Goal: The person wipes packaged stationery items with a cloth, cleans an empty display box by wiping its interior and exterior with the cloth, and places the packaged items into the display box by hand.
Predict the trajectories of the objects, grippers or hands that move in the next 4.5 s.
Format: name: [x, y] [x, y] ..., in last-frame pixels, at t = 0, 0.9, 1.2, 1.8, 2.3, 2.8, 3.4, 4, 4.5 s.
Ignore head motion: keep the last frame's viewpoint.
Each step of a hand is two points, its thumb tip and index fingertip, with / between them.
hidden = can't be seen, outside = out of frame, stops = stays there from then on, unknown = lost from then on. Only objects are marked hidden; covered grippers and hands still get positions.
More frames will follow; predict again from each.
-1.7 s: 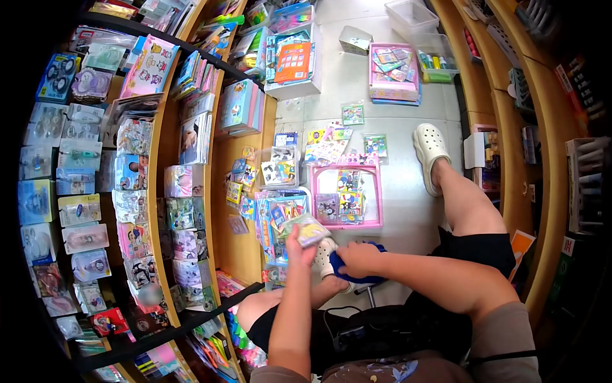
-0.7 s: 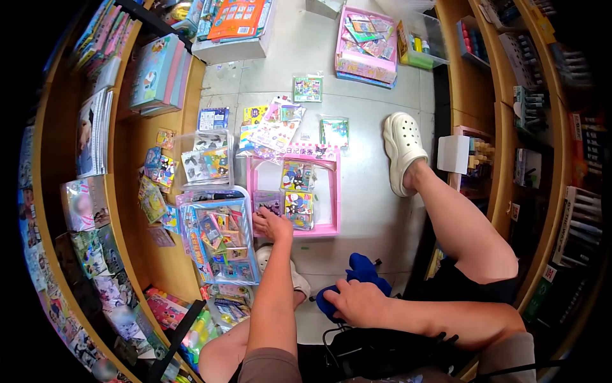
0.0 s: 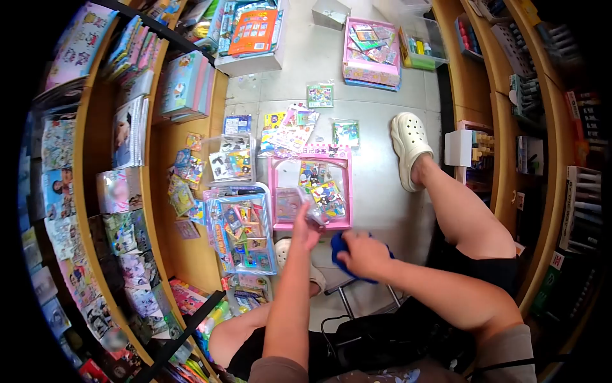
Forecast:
blue cloth: [356, 257] [352, 228] [331, 252] [328, 287] [340, 283] [346, 282] [349, 271] [340, 233] [357, 234]
purple cartoon sticker case: [312, 211] [331, 246] [321, 259] [284, 255] [188, 236] [181, 208] stops
pink-lilac sticker case: [288, 204] [288, 204] [288, 204] [288, 204] [288, 204] [288, 204] [288, 199] [325, 209] [331, 238]
left hand: [306, 203]/[316, 205] [324, 252]/[327, 237] [308, 248]/[330, 229] [268, 254]/[280, 239] [182, 244]/[187, 242] [301, 207]/[283, 202] [300, 211]/[286, 201] [311, 226]/[325, 210] [331, 251]/[328, 233]
right hand: [341, 255]/[349, 239] [352, 202]/[342, 201] [327, 226]/[325, 209] [316, 289]/[307, 271] [330, 298]/[319, 284] [337, 301]/[325, 287] [339, 297]/[329, 284] [332, 240]/[329, 218] [332, 208]/[322, 206]

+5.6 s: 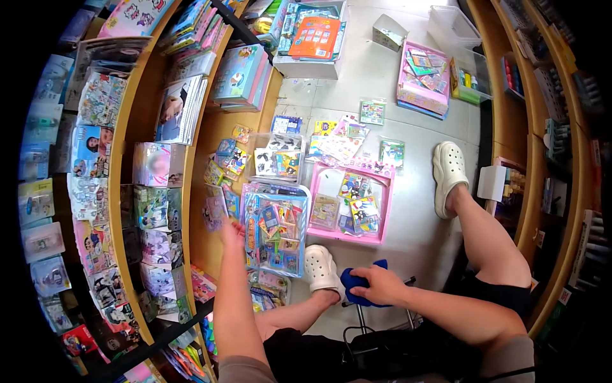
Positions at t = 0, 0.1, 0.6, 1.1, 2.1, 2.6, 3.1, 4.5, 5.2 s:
blue cloth: [363, 285] [362, 283] [365, 271] [363, 246] [381, 297] [364, 267] [379, 267] [399, 272] [401, 257]
orange cartoon sticker packet: [288, 165] [288, 165] [288, 161] [310, 191] [358, 271] [329, 275] [299, 257] [224, 239] [224, 239]
yellow cartoon sticker packet: [364, 210] [364, 210] [364, 210] [364, 210] [364, 210] [364, 210] [364, 210] [360, 210] [373, 260]
left hand: [224, 215]/[228, 217] [251, 199]/[248, 201] [291, 164]/[273, 158] [305, 186]/[299, 178] [360, 273]/[353, 251] [325, 286]/[328, 252] [278, 261]/[287, 240] [364, 218]/[347, 212] [377, 259]/[385, 249]
right hand: [352, 291]/[353, 274] [351, 292]/[353, 274] [355, 285]/[355, 267] [359, 245]/[365, 225] [377, 288]/[379, 258] [356, 251]/[357, 231] [365, 277]/[361, 257] [388, 291]/[379, 277] [393, 247]/[397, 225]

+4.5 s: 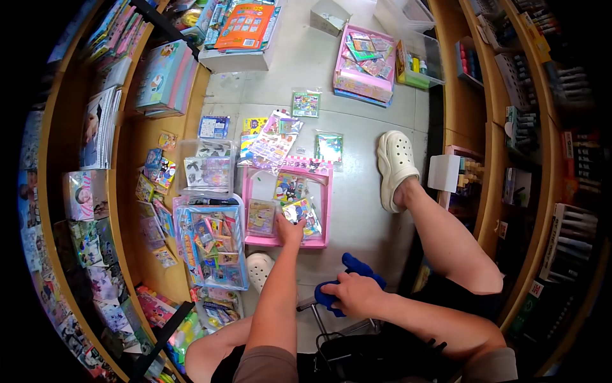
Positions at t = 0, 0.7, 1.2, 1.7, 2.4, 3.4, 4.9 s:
blue cloth: [346, 285] [345, 271] [322, 297] [320, 336] [335, 305] [341, 271] [318, 322]
yellow cartoon sticker packet: [299, 213] [314, 276] [297, 285] [213, 260] hidden hidden hidden
light blue sticker packet: [312, 228] [312, 228] [312, 228] [312, 228] [304, 220] [312, 268] [160, 248]
left hand: [304, 221]/[285, 216] [318, 276]/[327, 262] [285, 284]/[297, 268] [203, 266]/[214, 262] [308, 225]/[291, 225] [309, 267]/[326, 255] [204, 235]/[199, 233]
right hand: [336, 307]/[325, 292] [334, 263]/[336, 238] [305, 277]/[293, 274] [299, 347]/[291, 325] [318, 329]/[318, 313] [327, 274]/[333, 250] [307, 338]/[296, 319]

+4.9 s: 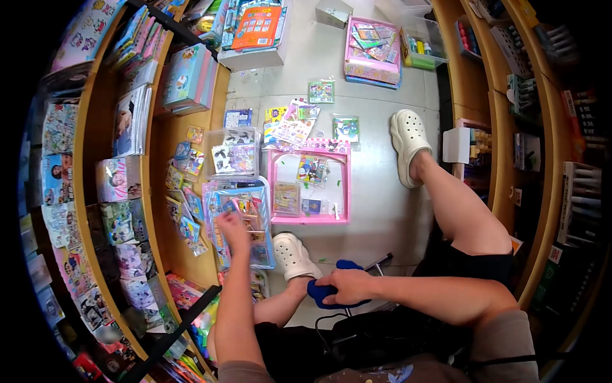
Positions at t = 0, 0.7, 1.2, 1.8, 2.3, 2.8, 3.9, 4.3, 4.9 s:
blue cloth: [338, 286] [337, 272] [346, 232] [340, 257] [336, 282] [354, 269] [355, 229] [340, 239] [351, 253]
small dark purple packet: [311, 206] [308, 203] [333, 215] [304, 243] [285, 261] hidden hidden hidden hidden
yellow-edged cartoon sticker packet: [312, 170] [312, 170] [312, 170] [312, 170] [312, 170] [312, 170] [322, 215] [320, 227] [313, 275]
left hand: [232, 214]/[227, 212] [313, 211]/[313, 206] [329, 221]/[344, 213] [317, 244]/[329, 232] [263, 246]/[285, 251] [292, 220]/[276, 212] [306, 220]/[320, 201] [301, 234]/[323, 219] [311, 299]/[314, 259]
right hand: [326, 302]/[317, 285] [330, 294]/[322, 276] [342, 239]/[344, 216] [326, 241]/[324, 231] [328, 306]/[313, 289] [344, 302]/[330, 291] [349, 235]/[350, 217] [332, 257]/[324, 234] [334, 241]/[331, 224]

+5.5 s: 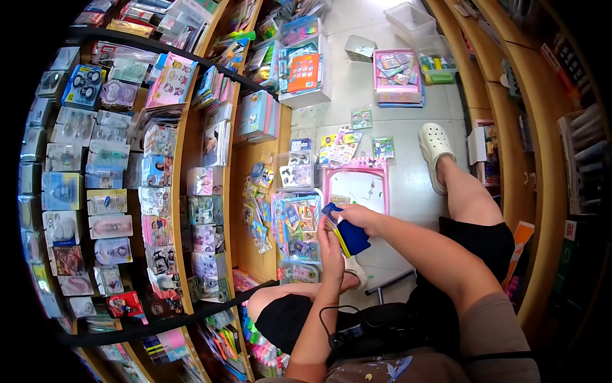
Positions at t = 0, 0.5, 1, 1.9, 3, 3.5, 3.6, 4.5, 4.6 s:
blue cloth: [349, 232] [344, 254] [367, 244] [371, 241] [373, 220] [347, 234] [349, 250] [353, 243] [352, 242]
yellow-edged cartoon sticker packet: [338, 237] [322, 260] [280, 234] [252, 208] [252, 208] [252, 208] [252, 208] hidden hidden
tan holographic sticker case: [338, 208] [338, 208] [338, 208] [340, 204] [366, 220] [336, 216] [322, 217] hidden hidden
left hand: [331, 231]/[320, 219] [318, 254]/[325, 239] [267, 229]/[273, 227] [347, 209]/[333, 202] [357, 220]/[360, 212] [323, 209]/[340, 205] [307, 210]/[317, 205] [348, 212]/[332, 205] [347, 213]/[332, 205]
right hand: [331, 215]/[328, 218] [321, 251]/[313, 245] [348, 254]/[345, 247] [354, 258]/[352, 253] [365, 202]/[362, 203] [340, 242]/[336, 228] [339, 251]/[334, 237] [346, 251]/[345, 240] [347, 248]/[346, 237]

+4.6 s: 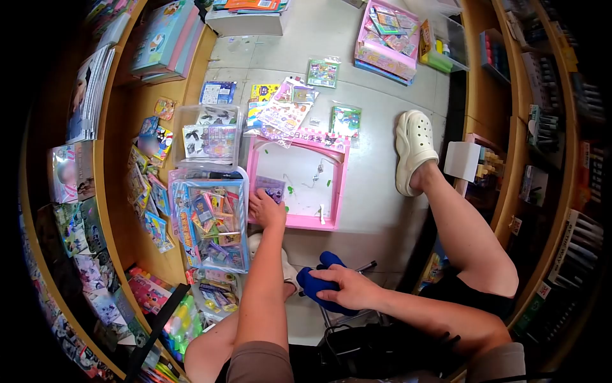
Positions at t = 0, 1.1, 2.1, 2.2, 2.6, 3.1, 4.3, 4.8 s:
blue cloth: [324, 284] [363, 249] [338, 289] [337, 277] [337, 279] [337, 273] [387, 260] [389, 245]
purple cartoon sticker case: [269, 191] [330, 235] [149, 206] [141, 196] stops
pink holographic sticker case: hidden [269, 204] [269, 204] [269, 204] [268, 193] [269, 195] [290, 289] outside
left hand: [281, 204]/[260, 191] [333, 252]/[324, 230] [139, 211]/[144, 198] [157, 204]/[167, 201] [285, 203]/[265, 194] [284, 204]/[260, 195] [263, 263]/[286, 240] outside/[323, 306]
right hand: [319, 295]/[310, 273] [358, 224]/[345, 215] [336, 296]/[319, 282] [334, 294]/[317, 279] [335, 300]/[319, 284] [333, 290]/[323, 272] [375, 276]/[364, 255] [394, 234]/[398, 191]

